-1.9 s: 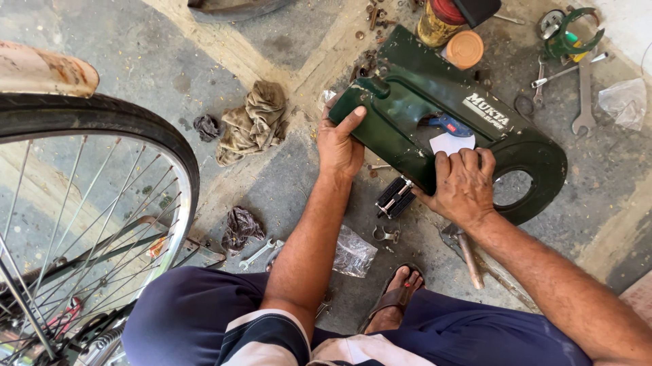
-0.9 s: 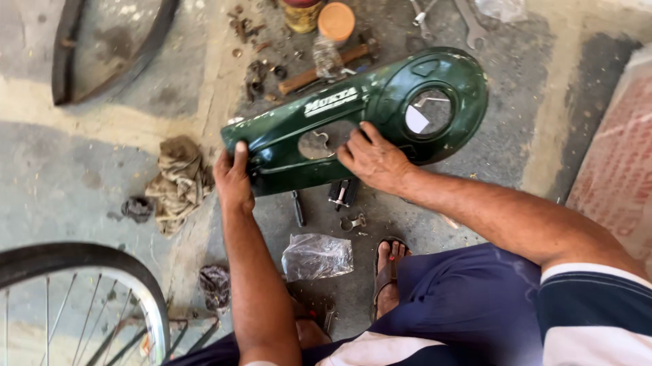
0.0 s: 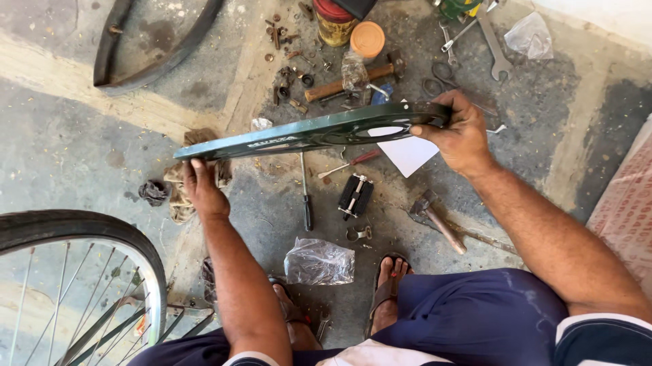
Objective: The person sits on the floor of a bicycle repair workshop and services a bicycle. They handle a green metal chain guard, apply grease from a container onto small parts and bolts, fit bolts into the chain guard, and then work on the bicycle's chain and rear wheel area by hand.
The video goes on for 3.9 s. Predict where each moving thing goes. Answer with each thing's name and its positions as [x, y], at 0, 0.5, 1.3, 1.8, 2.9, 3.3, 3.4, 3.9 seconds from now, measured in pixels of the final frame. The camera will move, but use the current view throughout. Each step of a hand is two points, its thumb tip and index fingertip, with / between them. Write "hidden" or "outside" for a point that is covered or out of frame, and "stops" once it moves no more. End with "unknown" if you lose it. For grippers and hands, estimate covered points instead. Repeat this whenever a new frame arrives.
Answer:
green metal chain guard: [316, 135] [311, 137] [276, 146] [254, 206] [217, 164] stops
left hand: [192, 160]/[188, 148] [196, 161]/[192, 158] [237, 146]/[243, 137] [207, 183]/[202, 174] [245, 137]/[226, 132] [299, 139]/[279, 129] [291, 141]/[272, 132] [269, 100]/[232, 87]
right hand: [413, 131]/[429, 114] [399, 138]/[414, 124] [369, 183]/[366, 164] [408, 185]/[413, 175] [398, 179]/[390, 166] [442, 140]/[455, 129] [472, 155]/[485, 148] [439, 239]/[445, 238]

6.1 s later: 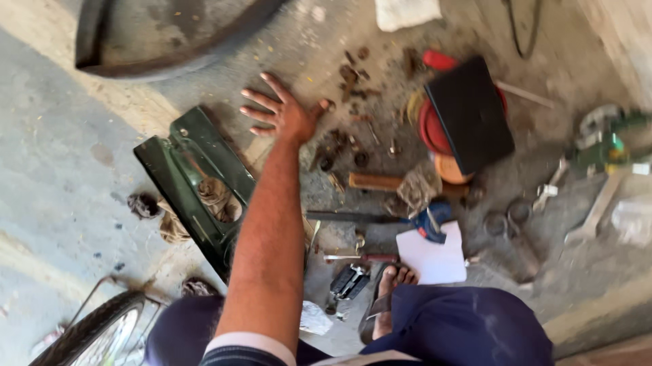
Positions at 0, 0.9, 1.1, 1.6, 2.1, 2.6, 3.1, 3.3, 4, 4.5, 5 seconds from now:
white plastic tub with yellow label: hidden [374, 248] [374, 264] [375, 254] stops
flat grey-green slab: hidden [396, 253] [402, 271] [387, 254] [463, 239] [442, 256] [442, 276] stops
yellow and red glue tube: hidden hidden hidden hidden [386, 253] [386, 253] [373, 258] [456, 249] [463, 272] stops
left hand: [330, 101]/[261, 73] [320, 266]/[318, 249] [328, 285]/[328, 265] [308, 283]/[307, 262] [306, 274]/[305, 254] [303, 273]/[301, 252] [296, 270]/[295, 250] [294, 270]/[292, 251] [293, 268]/[292, 249] [297, 271]/[295, 252] [298, 273]/[298, 253]
right hand: [587, 159]/[603, 141] [379, 278]/[377, 269] [396, 285]/[405, 281] [397, 260]/[400, 238] [453, 263]/[480, 254] [425, 252]/[440, 244] [392, 250]/[387, 237] [447, 242]/[463, 224] [453, 242]/[463, 231] [382, 243]/[382, 239] [383, 247]/[381, 242]

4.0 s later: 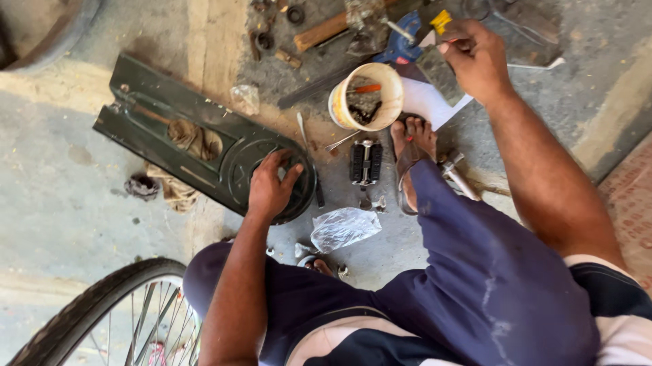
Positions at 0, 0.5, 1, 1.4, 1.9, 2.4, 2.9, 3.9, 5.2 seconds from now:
small orange stick tool: [367, 88] hidden hidden hidden [391, 94] [420, 77] [451, 59] stops
small plastic bag of bolts: [362, 101] [362, 101] [362, 101] [362, 101] [362, 101] [362, 101] [375, 97] [407, 87] [420, 106]
left hand: [299, 168]/[290, 153] [304, 168]/[294, 153] [306, 169]/[297, 153] [297, 172]/[286, 155] [294, 175]/[282, 159] [291, 174]/[280, 159] [289, 175]/[276, 160] [319, 142]/[317, 131] [374, 130]/[368, 109]
right hand: [440, 46]/[444, 29] [375, 104]/[375, 102] [378, 106]/[375, 104] [374, 109]/[373, 104] [410, 102]/[401, 93] [418, 62]/[422, 54] [372, 105]/[374, 103] [422, 96]/[427, 90] [433, 125]/[434, 120]

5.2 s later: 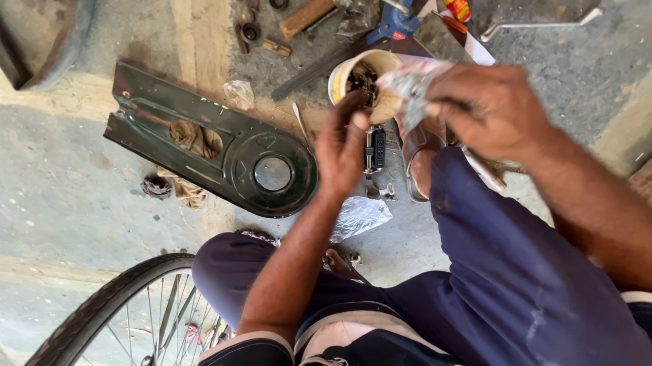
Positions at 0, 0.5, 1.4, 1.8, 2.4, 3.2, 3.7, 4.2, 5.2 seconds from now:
small plastic bag of bolts: [413, 86] [339, 142] [346, 146] [344, 147] [343, 153] [346, 146] [342, 143] [341, 144] [346, 146]
left hand: [363, 117]/[359, 94] [301, 137]/[339, 113] [329, 136]/[351, 122] [325, 135]/[353, 125] [325, 139]/[354, 132] [319, 138]/[350, 130] [326, 136]/[338, 113] [328, 134]/[350, 120] [333, 132]/[346, 118]
right hand: [427, 107]/[429, 101] [394, 116]/[395, 101] [353, 149]/[342, 124] [351, 150]/[339, 136] [341, 152]/[334, 140] [348, 139]/[338, 128] [348, 145]/[331, 132] [346, 142]/[331, 127] [351, 143]/[340, 130]

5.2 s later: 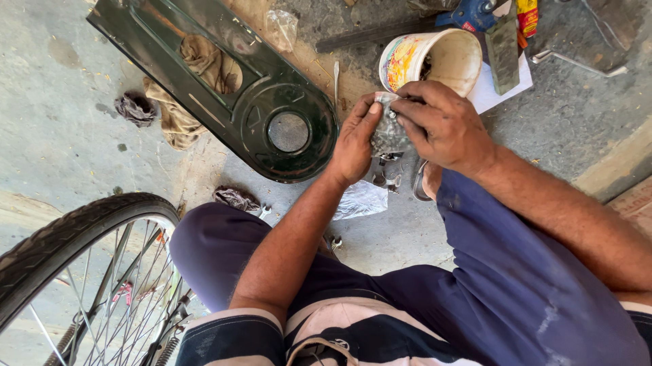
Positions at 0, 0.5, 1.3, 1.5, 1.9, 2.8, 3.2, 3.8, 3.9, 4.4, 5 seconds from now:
small plastic bag of bolts: [389, 124] [390, 124] [394, 122] [393, 121] [394, 121] [400, 122] [401, 118] [393, 122] [393, 121] [393, 118] [392, 112]
small steel bolts: hidden hidden hidden hidden hidden [409, 119] [443, 96] [418, 119] [423, 119] [413, 116] hidden
left hand: [376, 105]/[391, 95] [376, 107]/[393, 99] [381, 113]/[396, 96] [390, 124]/[395, 99] [390, 121]/[397, 106] [399, 124]/[401, 107] [386, 115]/[391, 98] [383, 112]/[399, 103] [383, 114]/[399, 101] [386, 115]/[390, 107] [376, 101]/[381, 90]
right hand: [401, 121]/[395, 104] [403, 123]/[399, 104] [408, 128]/[404, 110] [405, 135]/[395, 106] [404, 125]/[403, 107] [412, 123]/[413, 113] [447, 112]/[438, 95] [402, 125]/[404, 110] [403, 123]/[405, 110] [405, 126]/[400, 103] [399, 130]/[394, 96]

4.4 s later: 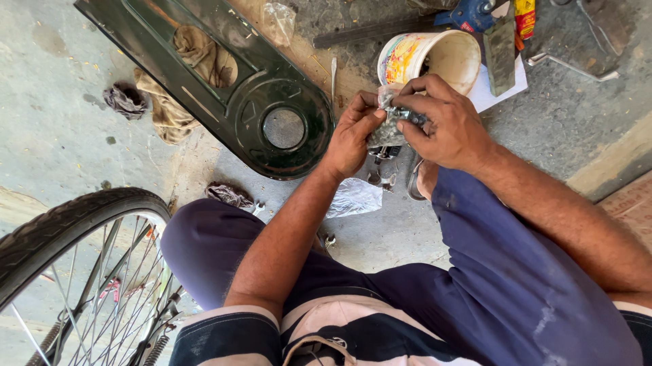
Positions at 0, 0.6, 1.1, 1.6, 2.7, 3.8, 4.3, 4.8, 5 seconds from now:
small plastic bag of bolts: [389, 117] [389, 110] [386, 113] [388, 117] [362, 111] [360, 110] [358, 108] [357, 108] [349, 112]
left hand: [382, 113]/[387, 105] [373, 99]/[378, 88] [369, 95]/[383, 89] [378, 104]/[389, 92] [352, 116]/[341, 106] [337, 113]/[343, 103] [321, 139]/[330, 116] [320, 129]/[327, 104] [324, 130]/[324, 107]
right hand: [402, 125]/[398, 102] [395, 129]/[391, 95] [395, 136]/[378, 107] [395, 126]/[399, 95] [381, 136]/[373, 118] [376, 133]/[374, 122] [372, 115]/[371, 103] stops

